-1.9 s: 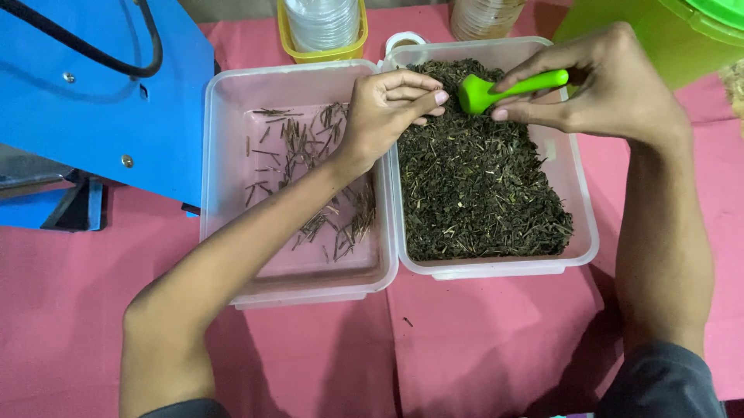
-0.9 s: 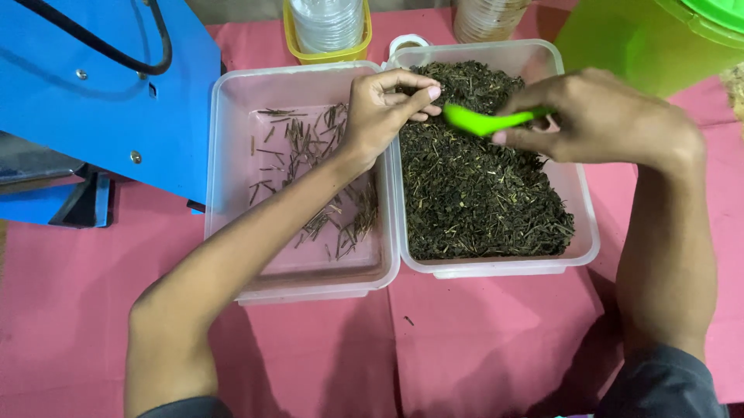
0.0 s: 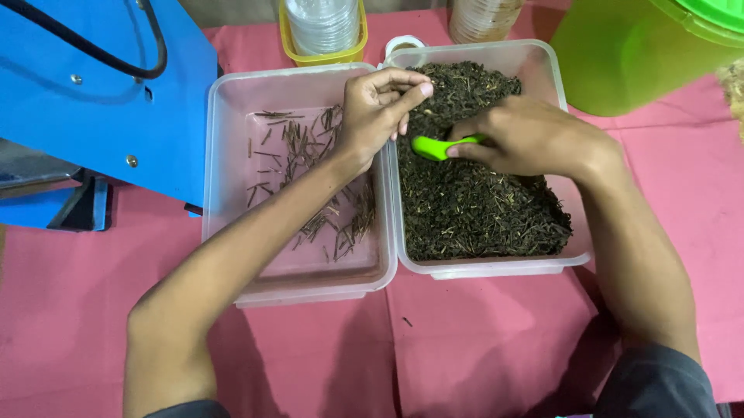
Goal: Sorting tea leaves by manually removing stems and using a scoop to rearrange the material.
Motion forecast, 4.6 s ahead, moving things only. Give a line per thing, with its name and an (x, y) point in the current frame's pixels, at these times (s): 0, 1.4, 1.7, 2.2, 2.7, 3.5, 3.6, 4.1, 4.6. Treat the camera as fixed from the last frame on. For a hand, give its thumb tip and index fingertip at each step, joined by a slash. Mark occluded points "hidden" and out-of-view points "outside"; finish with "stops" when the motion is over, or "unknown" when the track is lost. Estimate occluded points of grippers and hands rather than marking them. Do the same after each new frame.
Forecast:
green plastic scoop: (444, 147) (437, 186) (458, 136) (499, 79) (526, 88) (513, 59) stops
left hand: (432, 89)/(430, 85) (437, 92)/(436, 87) (436, 93)/(435, 89) (440, 101)/(440, 96) (446, 111)/(449, 106) (440, 100)/(442, 95) (441, 98)/(441, 93) (441, 97)/(443, 90) (435, 94)/(440, 87)
right hand: (454, 155)/(462, 153) (455, 195)/(444, 183) (477, 144)/(471, 131) (523, 95)/(520, 66) (545, 84)/(531, 80) (476, 133)/(479, 102) (476, 126)/(471, 117) (488, 95)/(459, 87) (477, 119)/(449, 109)

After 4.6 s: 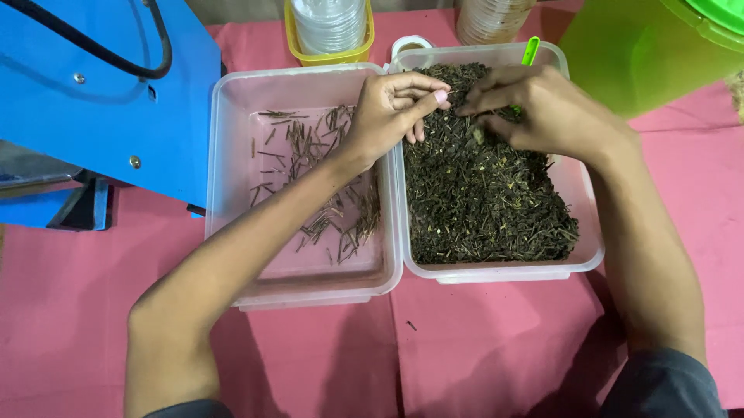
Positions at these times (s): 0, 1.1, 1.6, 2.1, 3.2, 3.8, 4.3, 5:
green plastic scoop: (528, 59) (528, 59) (528, 59) (528, 59) (528, 59) (527, 71) stops
left hand: (444, 96)/(449, 89) (448, 99)/(447, 88) (450, 105)/(455, 89) (449, 107)/(455, 93) (450, 111)/(452, 99) (440, 90)/(433, 94) (447, 103)/(445, 98) (453, 108)/(450, 103)
right hand: (486, 122)/(458, 111) (468, 105)/(470, 105) (457, 119)/(462, 117) (456, 115)/(460, 116) (456, 116)/(451, 87) (484, 72)/(485, 36) (529, 72)/(553, 31) (528, 74)/(531, 69)

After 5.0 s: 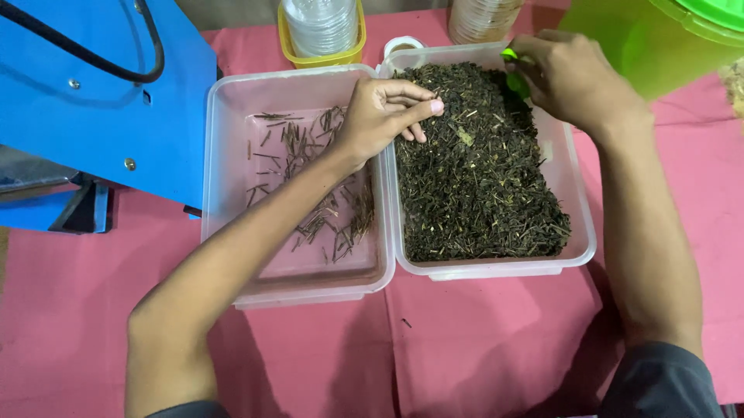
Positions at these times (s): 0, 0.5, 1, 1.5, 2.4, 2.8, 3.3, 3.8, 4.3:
green plastic scoop: (515, 74) (505, 98) (493, 77) (477, 77) (463, 102) (471, 144) (443, 144) (494, 93) (460, 84)
small bunch of tea stems: (437, 99) (439, 101) (432, 84) (422, 76) (405, 52) (409, 56) (411, 58) (413, 58) (417, 62)
left hand: (441, 107)/(440, 102) (443, 108)/(440, 105) (432, 90)/(440, 89) (424, 86)/(435, 80) (407, 69)/(417, 53) (410, 74)/(421, 54) (414, 73)/(427, 58) (416, 75)/(427, 58) (419, 79)/(429, 63)
right hand: (517, 72)/(520, 67) (504, 113)/(511, 105) (487, 62)/(504, 54) (493, 86)/(487, 71) (490, 105)/(456, 84) (491, 154)/(467, 130) (461, 149)/(436, 134) (516, 109)/(491, 74) (491, 93)/(467, 81)

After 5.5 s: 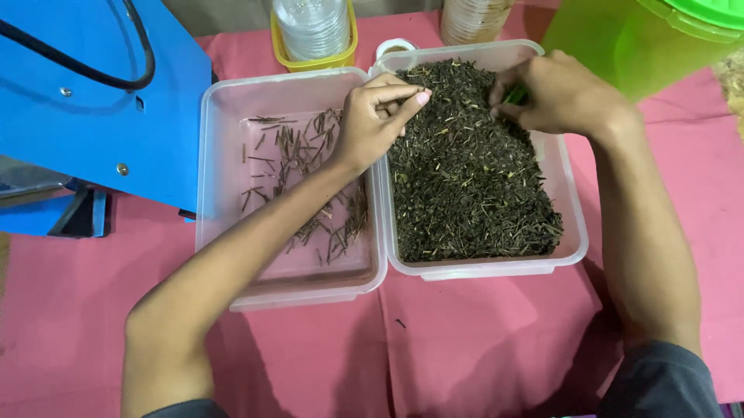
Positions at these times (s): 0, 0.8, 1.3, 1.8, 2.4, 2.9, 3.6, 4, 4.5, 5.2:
green plastic scoop: (515, 93) (497, 95) (483, 97) stops
left hand: (425, 99)/(428, 92) (429, 104)/(429, 100) (430, 107)/(431, 103) stops
right hand: (514, 112)/(497, 109) (474, 128)/(457, 112) (465, 127)/(451, 125) (440, 106)/(437, 99) (441, 109)/(433, 100) (435, 107)/(431, 91) (434, 111)/(432, 96) (432, 111)/(430, 98) (427, 109)/(435, 101) (432, 108)/(429, 94)

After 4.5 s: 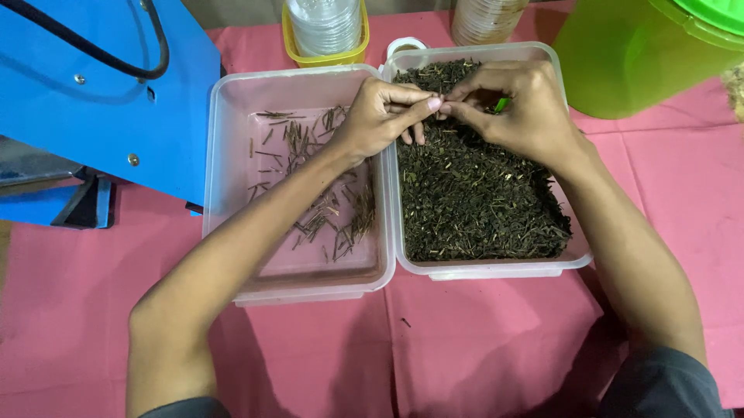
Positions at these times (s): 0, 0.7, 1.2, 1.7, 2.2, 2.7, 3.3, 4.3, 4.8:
green plastic scoop: (503, 101) (503, 101) (503, 101) (503, 101) (503, 101) (503, 101) (507, 91) (527, 54) (507, 91)
small bunch of tea stems: (441, 99) (442, 100) (440, 107) (364, 95) (355, 98) hidden hidden hidden hidden
left hand: (437, 109)/(445, 101) (439, 109)/(444, 101) (440, 120)/(442, 114) (363, 103)/(363, 103) (345, 90)/(368, 81) (408, 135)/(399, 119) (438, 122)/(467, 97) (444, 120)/(452, 114) (445, 112)/(452, 111)
right hand: (441, 107)/(449, 98) (446, 105)/(444, 91) (444, 109)/(445, 106) (374, 107)/(367, 100) (371, 103)/(357, 93) (447, 134)/(437, 121) (524, 71)/(504, 57) (531, 35)/(539, 39) (492, 91)/(518, 95)

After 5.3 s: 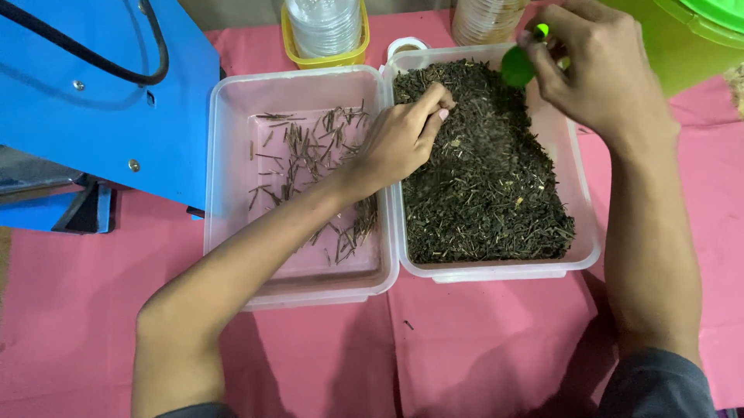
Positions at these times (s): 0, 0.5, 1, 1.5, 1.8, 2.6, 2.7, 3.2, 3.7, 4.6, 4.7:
green plastic scoop: (523, 58) (517, 69) (507, 69) (527, 65) (525, 89) (515, 84) (500, 69) (461, 58) (471, 85) (504, 112) (499, 138)
left hand: (443, 113)/(448, 108) (455, 135)/(473, 126) (439, 104)/(448, 99) (447, 114)/(453, 108) (444, 112)/(450, 108) (426, 95)/(437, 89) (424, 94)/(436, 87) (429, 96)/(439, 93) (440, 102)/(445, 102) (429, 88)/(432, 88) (428, 87)/(433, 88)
right hand: (531, 39)/(528, 42) (517, 48)/(534, 64) (489, 75)/(507, 86) (528, 52)/(544, 58) (513, 76)/(534, 78) (516, 52)/(537, 71) (508, 42)/(526, 61) (490, 77)/(477, 64) (515, 97)/(487, 85) (511, 122)/(508, 95) (514, 151)/(492, 124)

